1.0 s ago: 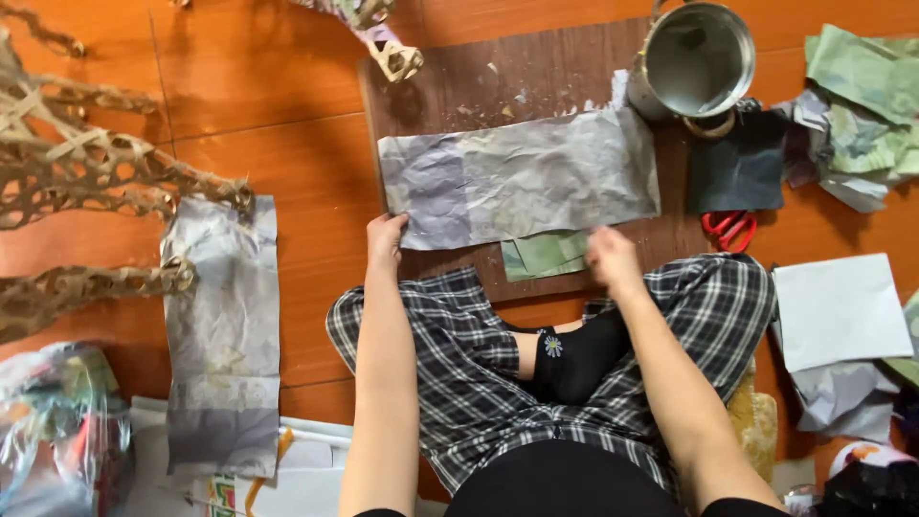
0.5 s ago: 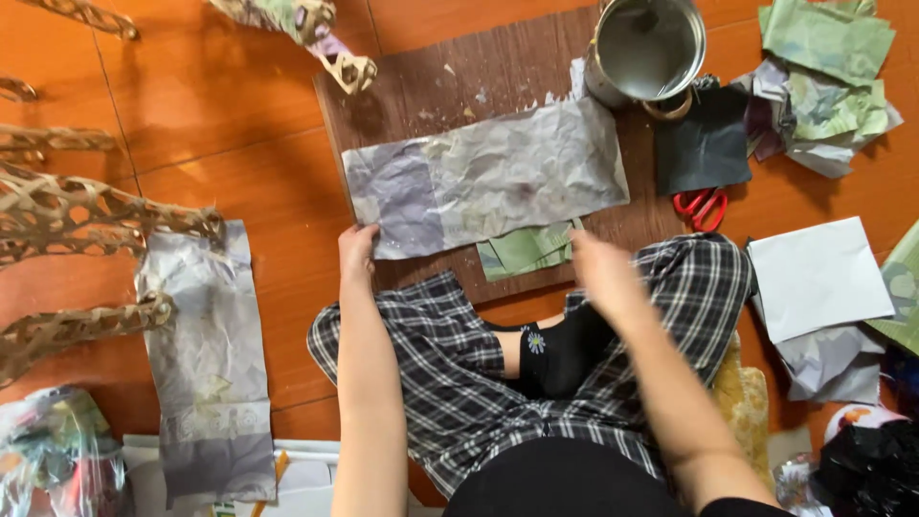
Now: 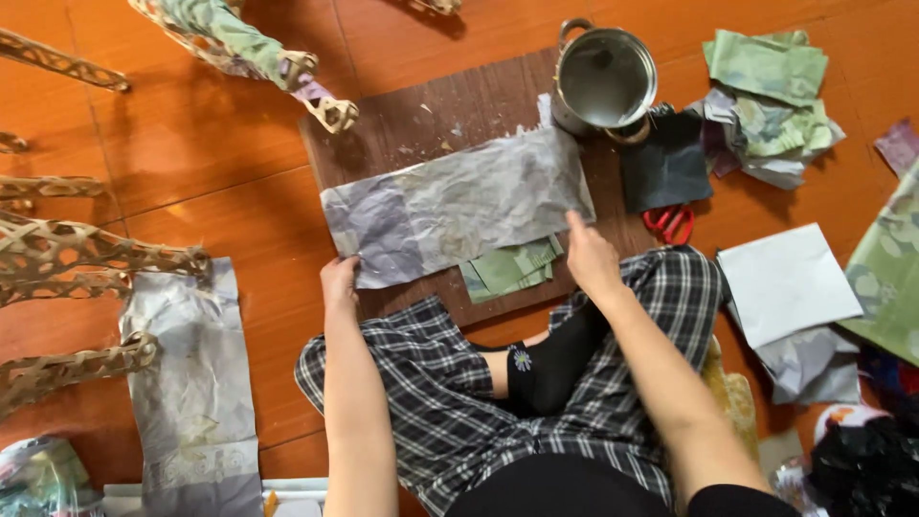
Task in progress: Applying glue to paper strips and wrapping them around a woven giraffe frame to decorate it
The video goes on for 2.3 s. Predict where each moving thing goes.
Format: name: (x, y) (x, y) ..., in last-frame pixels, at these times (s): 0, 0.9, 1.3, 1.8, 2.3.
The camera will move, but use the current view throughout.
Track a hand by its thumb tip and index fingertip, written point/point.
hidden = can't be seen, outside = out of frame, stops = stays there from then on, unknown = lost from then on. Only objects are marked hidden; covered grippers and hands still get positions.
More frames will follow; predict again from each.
small woven giraffe frame with green and purple paper: (215, 26) (215, 26) outside outside hidden
thin glue brush: (573, 220) (597, 168) (609, 143) stops
left hand: (358, 251)/(352, 248) (355, 263)/(338, 251) (342, 254)/(329, 239) (347, 188)/(349, 184) (437, 236)/(405, 214)
right hand: (573, 237)/(570, 214) (598, 135)/(600, 119) (309, 135)/(291, 91) (339, 173)/(308, 102) (533, 263)/(527, 181)

